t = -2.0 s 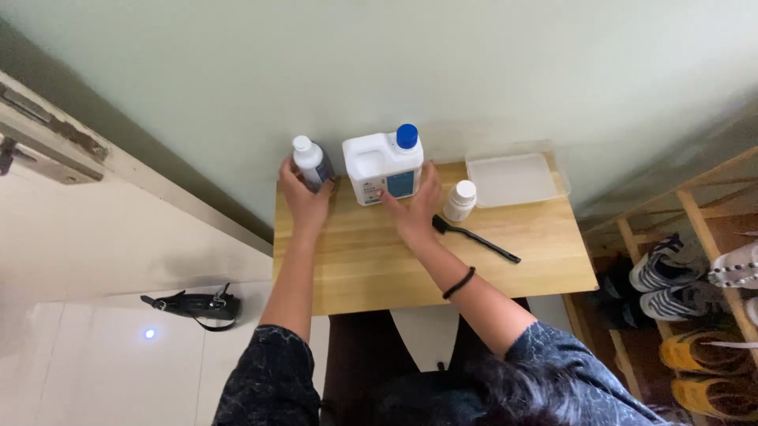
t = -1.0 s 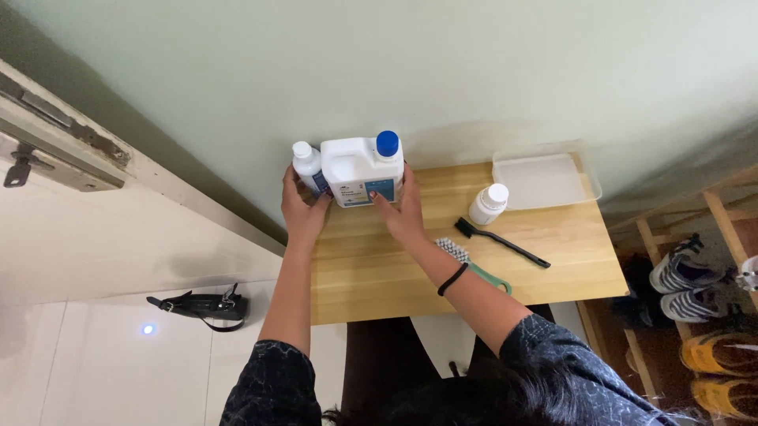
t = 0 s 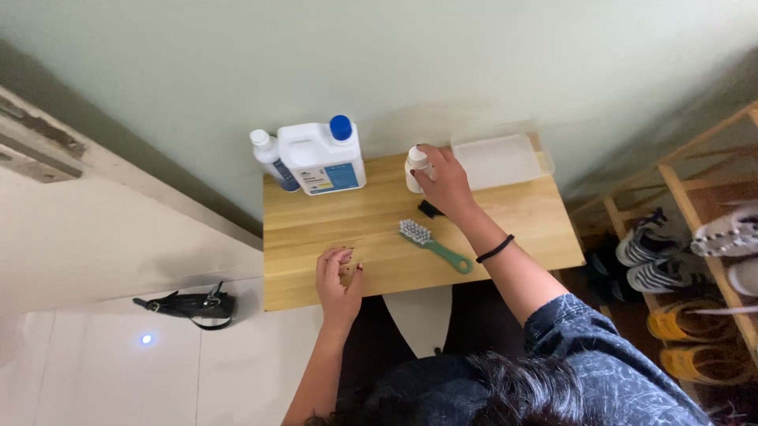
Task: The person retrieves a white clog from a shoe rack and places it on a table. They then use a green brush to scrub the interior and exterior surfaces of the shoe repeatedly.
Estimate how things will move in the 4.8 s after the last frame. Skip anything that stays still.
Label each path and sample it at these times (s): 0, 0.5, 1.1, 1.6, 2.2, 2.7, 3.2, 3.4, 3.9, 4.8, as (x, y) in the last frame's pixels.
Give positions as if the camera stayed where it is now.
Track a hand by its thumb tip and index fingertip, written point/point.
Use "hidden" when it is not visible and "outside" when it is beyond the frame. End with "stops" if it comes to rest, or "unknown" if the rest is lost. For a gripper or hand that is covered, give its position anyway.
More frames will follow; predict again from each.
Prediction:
small white bottle: (417, 169) (381, 156) stops
white clog with charms: hidden hidden outside outside outside outside outside outside outside (531, 295)
left hand: (359, 264)/(352, 251) (338, 265)/(329, 250) (413, 262)/(402, 244) (376, 242)/(375, 269) (555, 338)/(577, 280) outside/(754, 414) (684, 423)/(719, 374) (687, 414)/(714, 353) (673, 392)/(687, 329) (475, 269)/(456, 227)
right hand: (414, 169)/(418, 145) (382, 160)/(385, 138) (419, 232)/(411, 232) (386, 309)/(363, 283) (511, 300)/(503, 242) (721, 378)/(676, 312) outside/(751, 372) outside outside/(755, 347) (583, 362)/(573, 329)

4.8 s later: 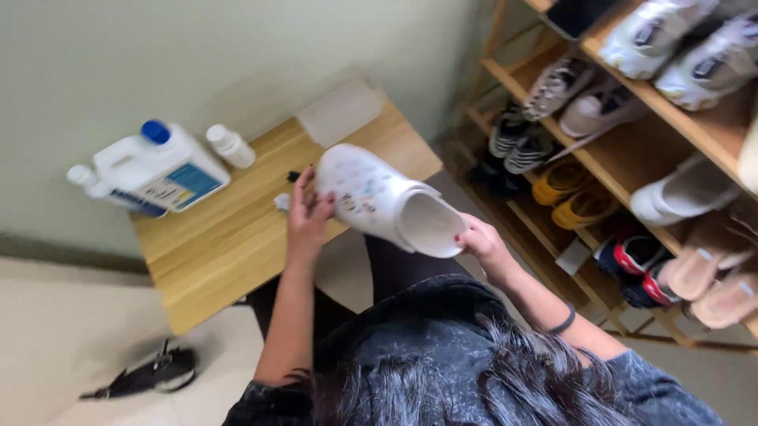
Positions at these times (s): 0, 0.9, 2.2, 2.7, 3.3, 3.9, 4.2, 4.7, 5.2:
thin black brush: (295, 176) (295, 176) (331, 164) (272, 176) (258, 159) stops
green brush with white bristles: (283, 202) (283, 202) (283, 202) (283, 202) (298, 197) (349, 148) (387, 116) (343, 97) (323, 104)
white clog with charms: (388, 201) (236, 242) (237, 242) (237, 242) (237, 242) (241, 238) (263, 218) (288, 199) (287, 202)
left hand: (335, 200)/(309, 171) (176, 261)/(151, 262) (276, 297)/(267, 321) (273, 294)/(258, 316) (246, 299)/(251, 299) (219, 228)/(216, 215) (246, 209)/(240, 200) (279, 189)/(268, 177) (277, 190)/(269, 178)
right hand: (454, 238)/(443, 216) (350, 275)/(357, 274) (364, 170)/(361, 163) (296, 154)/(300, 153) (321, 210)/(322, 192) (376, 167)/(371, 165) (416, 136)/(404, 132) (369, 115)/(365, 108) (351, 113)/(349, 112)

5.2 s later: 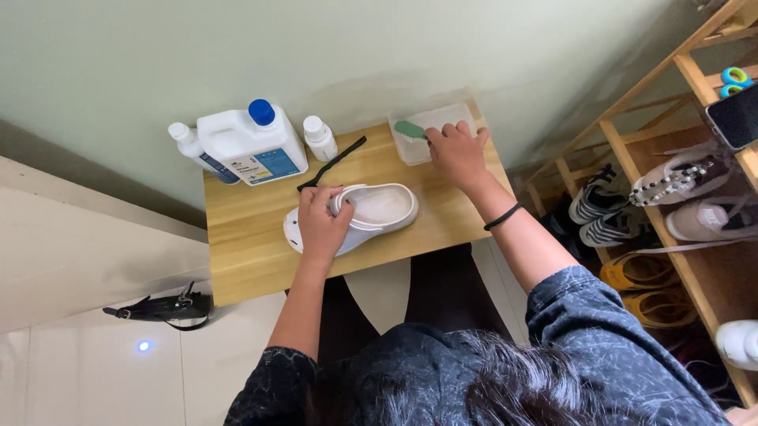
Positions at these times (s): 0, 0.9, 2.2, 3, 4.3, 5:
green brush with white bristles: (419, 133) (424, 134) (433, 133) (440, 136) stops
right hand: (438, 142)/(435, 141) (439, 148)/(437, 149) (447, 149)/(447, 148) (448, 155)/(448, 153) (449, 159)/(454, 156) (453, 157)/(457, 155)

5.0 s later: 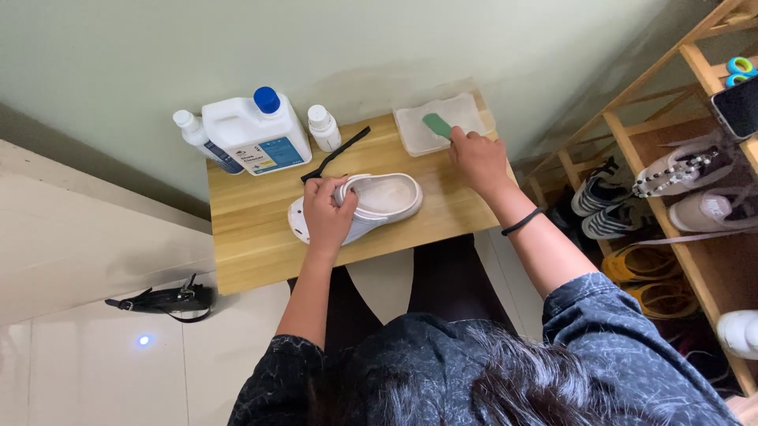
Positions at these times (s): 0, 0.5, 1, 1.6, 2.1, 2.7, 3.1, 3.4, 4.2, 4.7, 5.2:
green brush with white bristles: (444, 130) (440, 128) (439, 135) (453, 131) (457, 129) (437, 129) (421, 124) (441, 132) (458, 132) stops
white clog with charms: (355, 207) (357, 207) (356, 209) (356, 206) (357, 207) (356, 206) (357, 206) (357, 206) (359, 209) (368, 219) (356, 216)
left hand: (350, 193)/(345, 180) (351, 193)/(346, 181) (350, 193)/(346, 181) (350, 193)/(345, 180) (351, 192)/(346, 180) (352, 192)/(347, 180) (352, 192)/(347, 181) (352, 192)/(346, 181) (352, 196)/(350, 181) (375, 195)/(381, 208) (362, 208)/(369, 188)
right hand: (457, 147)/(461, 146) (452, 145)/(452, 145) (459, 147)/(456, 147) (467, 145)/(467, 146) (467, 142)/(466, 144) (454, 138)/(452, 138) (437, 134)/(436, 134) (453, 143)/(454, 142) (470, 153)/(474, 154) (467, 156)/(469, 155) (466, 158)/(467, 155)

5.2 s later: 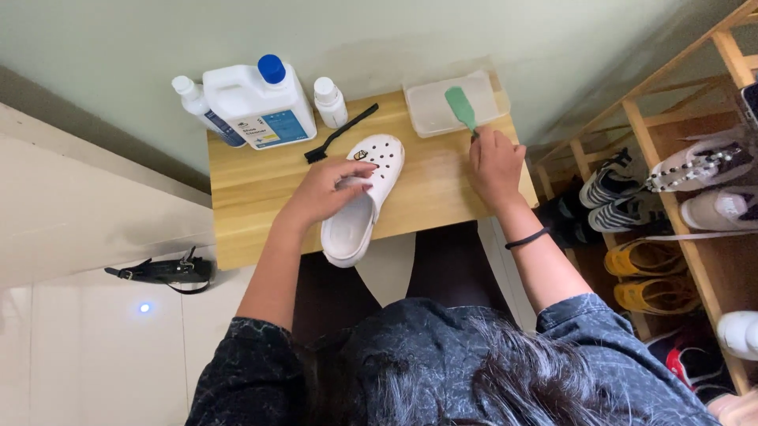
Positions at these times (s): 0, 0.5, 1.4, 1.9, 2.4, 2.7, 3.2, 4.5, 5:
green brush with white bristles: (465, 115) (470, 114) (469, 115) (467, 113) (382, 181) (386, 176) (373, 195) (390, 167) (393, 167)
white clog with charms: (361, 199) (362, 201) (383, 189) (374, 188) (364, 187) stops
left hand: (367, 191)/(376, 170) (355, 199)/(345, 171) (355, 222)/(361, 206) (348, 226)/(327, 200) (361, 247)/(341, 213) (366, 257)/(345, 214) (364, 258)/(346, 216) (355, 254)/(348, 216) (350, 251)/(347, 216)
right hand: (477, 144)/(478, 140) (481, 143)/(480, 134) (479, 140)/(479, 132) (478, 144)/(475, 131) (414, 202)/(401, 187) (413, 197)/(401, 186) (404, 210)/(392, 202) (415, 195)/(411, 188) (417, 194)/(420, 189)

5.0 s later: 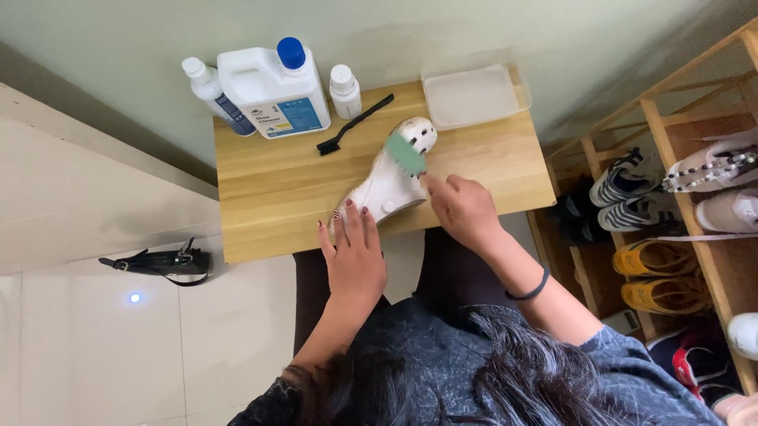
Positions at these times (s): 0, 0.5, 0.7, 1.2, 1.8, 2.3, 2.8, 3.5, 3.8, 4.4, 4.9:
green brush with white bristles: (412, 161) (420, 151) (439, 128) (418, 147) (429, 143) (435, 129) (445, 128) (430, 134) (433, 134) (427, 139) (413, 159)
right hand: (437, 190)/(439, 185) (443, 181)/(441, 176) (452, 161)/(450, 155) (447, 174)/(442, 172) (456, 166)/(453, 167) (457, 158)/(449, 154) (467, 153)/(458, 149) (459, 152)/(451, 146) (461, 153)/(454, 149) (450, 166)/(451, 163) (444, 172)/(449, 174)

